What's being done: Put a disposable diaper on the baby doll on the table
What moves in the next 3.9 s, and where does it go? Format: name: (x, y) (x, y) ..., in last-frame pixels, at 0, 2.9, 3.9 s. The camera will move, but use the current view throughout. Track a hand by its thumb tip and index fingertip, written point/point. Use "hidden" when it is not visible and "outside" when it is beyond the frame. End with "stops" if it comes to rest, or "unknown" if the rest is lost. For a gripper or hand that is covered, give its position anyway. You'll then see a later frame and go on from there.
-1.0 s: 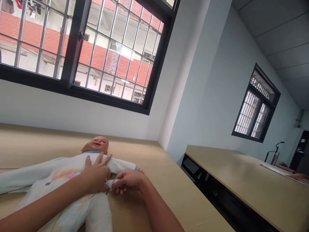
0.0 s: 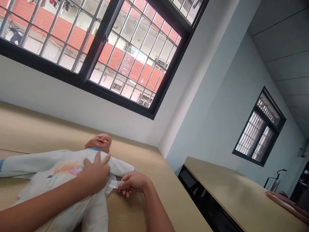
white patterned disposable diaper: (68, 200) (63, 203) (58, 194)
left hand: (104, 176)/(106, 175) (91, 168)/(89, 166) (50, 159)/(43, 169)
right hand: (117, 190)/(120, 191) (100, 176)/(96, 168) (83, 176)/(78, 181)

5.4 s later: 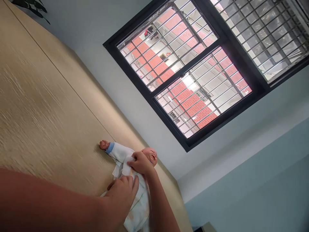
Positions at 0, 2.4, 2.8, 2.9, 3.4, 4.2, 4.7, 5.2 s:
white patterned disposable diaper: (135, 200) (134, 204) (133, 203) (133, 203) stops
right hand: (129, 163)/(132, 164) (126, 171)/(129, 160) (134, 167)/(132, 162) (134, 167)/(132, 162) (135, 168)/(134, 162) (135, 165)/(137, 160) (134, 165)/(137, 160) (138, 165)/(138, 162)

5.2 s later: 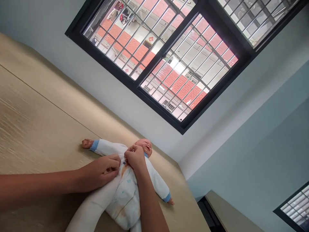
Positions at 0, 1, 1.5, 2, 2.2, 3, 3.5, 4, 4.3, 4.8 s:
white patterned disposable diaper: (125, 195) (132, 192) (132, 190) (135, 191) (134, 193) (135, 196) (133, 196) (135, 195) stops
left hand: (118, 170)/(111, 176) (119, 174)/(125, 160) (115, 175)/(123, 162) (117, 178)/(128, 166) (116, 178)/(126, 165) (124, 177)/(135, 166) (132, 174)/(139, 170) (117, 176)/(126, 164) (119, 183)/(112, 185) (120, 190)/(132, 183)
right hand: (127, 156)/(127, 153) (131, 161)/(133, 158) (137, 169)/(139, 164) (138, 169)/(137, 170) (152, 170)/(152, 172) (159, 181)/(154, 179) (149, 184)/(140, 183) (157, 214)/(158, 206) (153, 216)/(153, 219) (155, 215)/(148, 206)

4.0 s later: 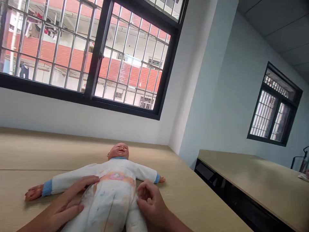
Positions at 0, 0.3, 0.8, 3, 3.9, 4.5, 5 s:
white patterned disposable diaper: (112, 200) (111, 202) (110, 202) (107, 205) (110, 195) stops
left hand: (83, 197)/(95, 179) (90, 201)/(83, 207) (89, 207)/(103, 192) unknown
right hand: (139, 202)/(137, 195) (133, 206)/(134, 208) (133, 205)/(125, 201) (125, 199)/(126, 188) (135, 182)/(141, 197) (142, 180)/(149, 191) unknown

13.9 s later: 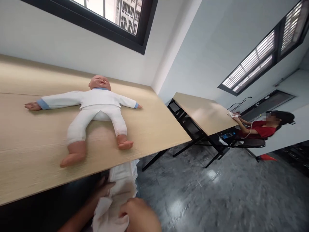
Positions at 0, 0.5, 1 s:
white patterned disposable diaper: (118, 197) (112, 193) (116, 192)
right hand: outside/(115, 224) (131, 176)/(135, 174) (133, 177)/(137, 171)

